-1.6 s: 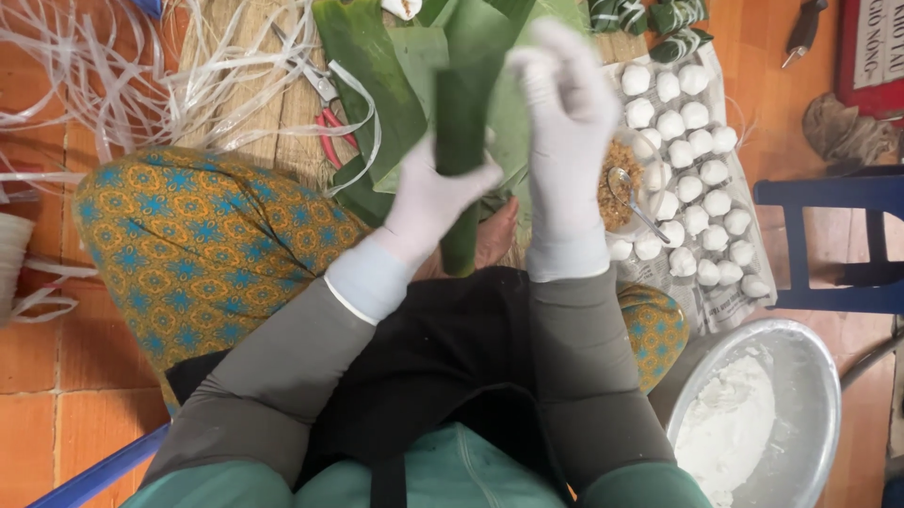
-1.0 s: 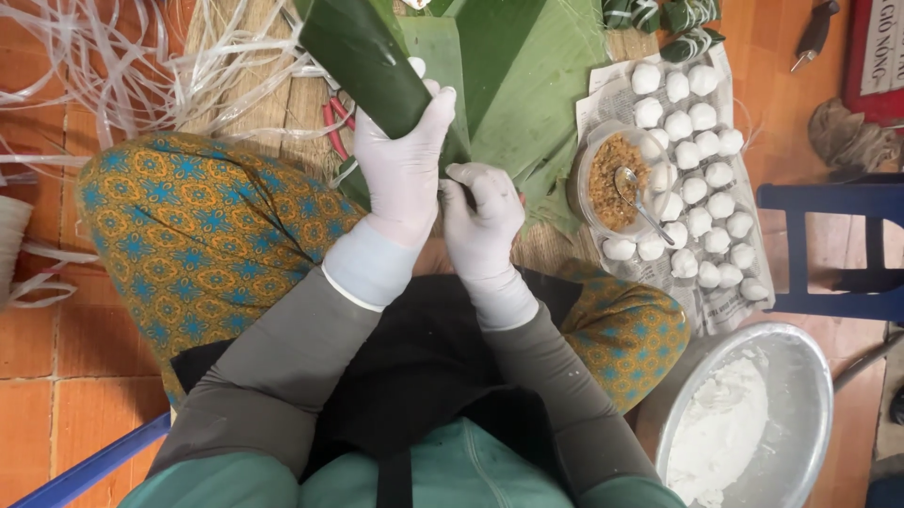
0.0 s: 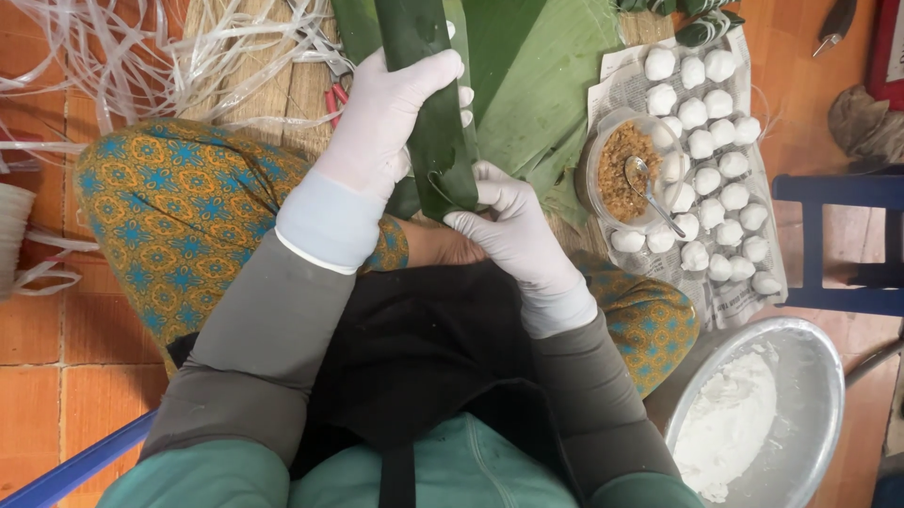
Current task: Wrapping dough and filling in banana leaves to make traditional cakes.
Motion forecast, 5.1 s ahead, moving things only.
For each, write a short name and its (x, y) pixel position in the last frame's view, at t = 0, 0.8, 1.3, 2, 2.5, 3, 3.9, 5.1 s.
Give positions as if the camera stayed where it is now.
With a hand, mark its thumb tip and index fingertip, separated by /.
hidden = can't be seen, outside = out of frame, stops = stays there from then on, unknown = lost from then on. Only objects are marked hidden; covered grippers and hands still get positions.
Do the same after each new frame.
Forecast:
banana leaf cake parcel: (435, 120) (432, 112) (445, 122) (493, 178) (517, 190) (519, 189) (465, 202) (276, 56)
left hand: (455, 62)/(452, 35) (462, 85)/(436, 37) (478, 141)/(464, 135) (496, 211)/(486, 167) (531, 242)/(532, 204) (532, 240)/(521, 170) (474, 234)/(460, 121) (273, 54)/(260, 19)
right hand: (447, 220)/(440, 198) (468, 198)/(496, 150) (462, 203)/(475, 170) (515, 179)/(498, 142) (543, 183)/(538, 159) (534, 184)/(549, 157) (476, 165)/(465, 183) (346, 29)/(320, 22)

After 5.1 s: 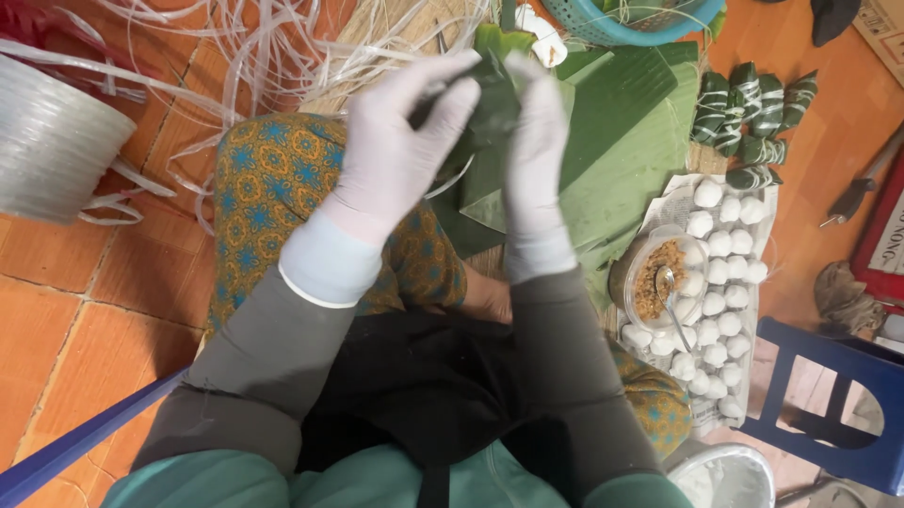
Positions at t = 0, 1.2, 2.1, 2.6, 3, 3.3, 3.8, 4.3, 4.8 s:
banana leaf cake parcel: (473, 99) (619, 314) (616, 265) (634, 346) (581, 286) (623, 302) (590, 313) (585, 232) (609, 305)
white plastic tying strip: hidden (645, 362) (632, 259) (631, 338) (623, 323) (616, 309) (599, 313) (586, 232) (612, 309)
left hand: (476, 98)/(471, 63) (668, 310)/(690, 272) (633, 233)/(629, 237) (640, 296)/(640, 302) (602, 231)/(604, 219) (661, 257)/(677, 232) (618, 250)/(600, 256) (583, 180)/(573, 186) (648, 244)/(615, 244)
right hand: (518, 84)/(489, 67) (660, 326)/(635, 320) (571, 292)/(564, 282) (603, 276)/(607, 273) (578, 301)/(591, 296) (621, 297)/(646, 297) (642, 292)/(635, 289) (524, 259)/(521, 244) (633, 258)/(643, 254)

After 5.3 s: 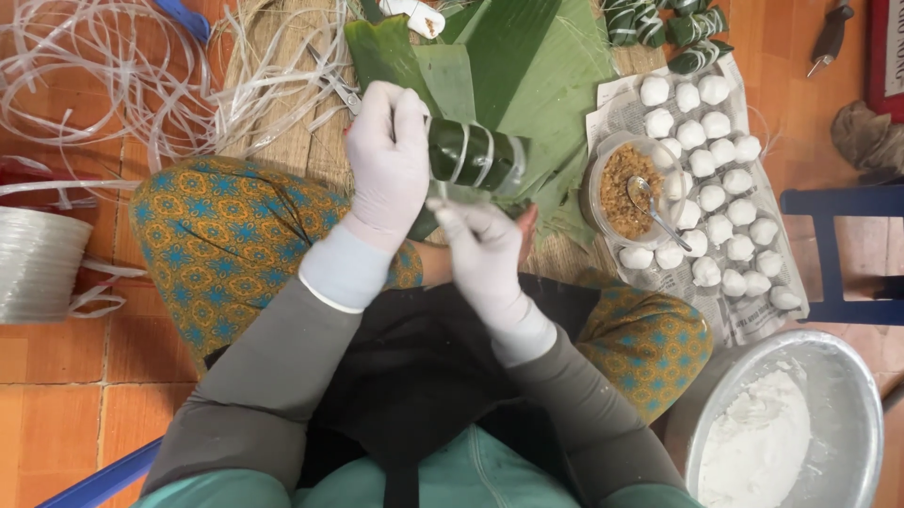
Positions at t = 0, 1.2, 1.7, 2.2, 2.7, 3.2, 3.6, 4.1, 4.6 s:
banana leaf cake parcel: (473, 157) (459, 166) (464, 203) (461, 199) (441, 210) (447, 215) (442, 227) (452, 226) (452, 199)
white plastic tying strip: (476, 157) (461, 170) (465, 207) (461, 199) (441, 218) (447, 228) (441, 241) (450, 242) (450, 212)
left hand: (413, 95)/(418, 116) (468, 182)/(476, 155) (458, 190)/(490, 171) (438, 169)/(468, 163) (450, 175)/(473, 165) (459, 186)/(479, 168) (461, 207)/(473, 185) (478, 203)/(489, 185) (477, 186)/(473, 157)
right hand: (443, 214)/(443, 201) (456, 203)/(464, 197) (485, 208)/(488, 201) (484, 198)/(487, 188) (460, 213)/(459, 203) (473, 195)/(474, 185) (475, 229)/(471, 209) (483, 224)/(475, 218) (477, 205)/(479, 199)

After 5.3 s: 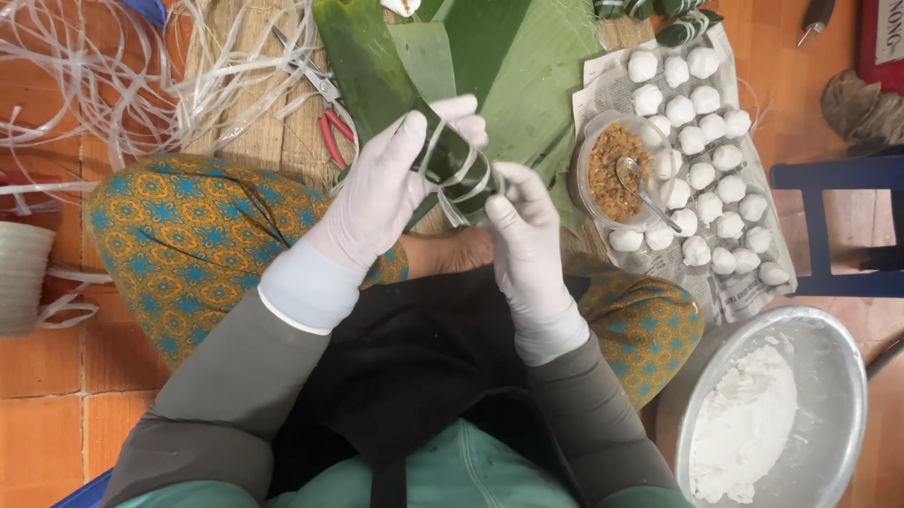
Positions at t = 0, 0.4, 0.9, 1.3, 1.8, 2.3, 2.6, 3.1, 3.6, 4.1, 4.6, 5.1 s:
banana leaf cake parcel: (455, 169) (457, 171) (612, 45) (667, 10) stops
white plastic tying strip: (459, 172) (461, 176) (612, 48) (667, 10) stops
light green banana leaf piece: (537, 76) (537, 76) (537, 76) (523, 70) outside (500, 61) (491, 98) (511, 108) (507, 120) (504, 119) (575, 92) (568, 100)
wide two-tone banana leaf: (386, 65) (386, 65) (386, 65) (386, 65) (386, 65) (386, 65) (381, 91) (366, 94) (370, 96) (243, 57) (219, 41) (219, 41)
long dark green banana leaf: (483, 37) (483, 37) (483, 37) (483, 37) (483, 37) (483, 37) (483, 37) (483, 37) (483, 37) (483, 37) (483, 37) (461, 57)
left hand: (424, 125)/(463, 90) (411, 109)/(477, 120) (385, 103)/(395, 88) (402, 112)/(410, 92) (404, 118)/(415, 100) (449, 136)/(445, 122) (380, 125)/(336, 101) (355, 128)/(309, 84) (357, 120)/(331, 113) (155, 18)/(162, 25) (410, 132)/(408, 65) (437, 89)/(426, 77)
right hand: (497, 197)/(481, 168) (498, 200)/(481, 163) (631, 70)/(614, 63) (565, 34)/(581, 13) outside (511, 160)/(515, 157) (527, 178)/(524, 178) (549, 182)/(540, 167) (542, 187)/(538, 170) (527, 187)/(528, 169) (613, 164)/(594, 139) (602, 178)/(588, 152)

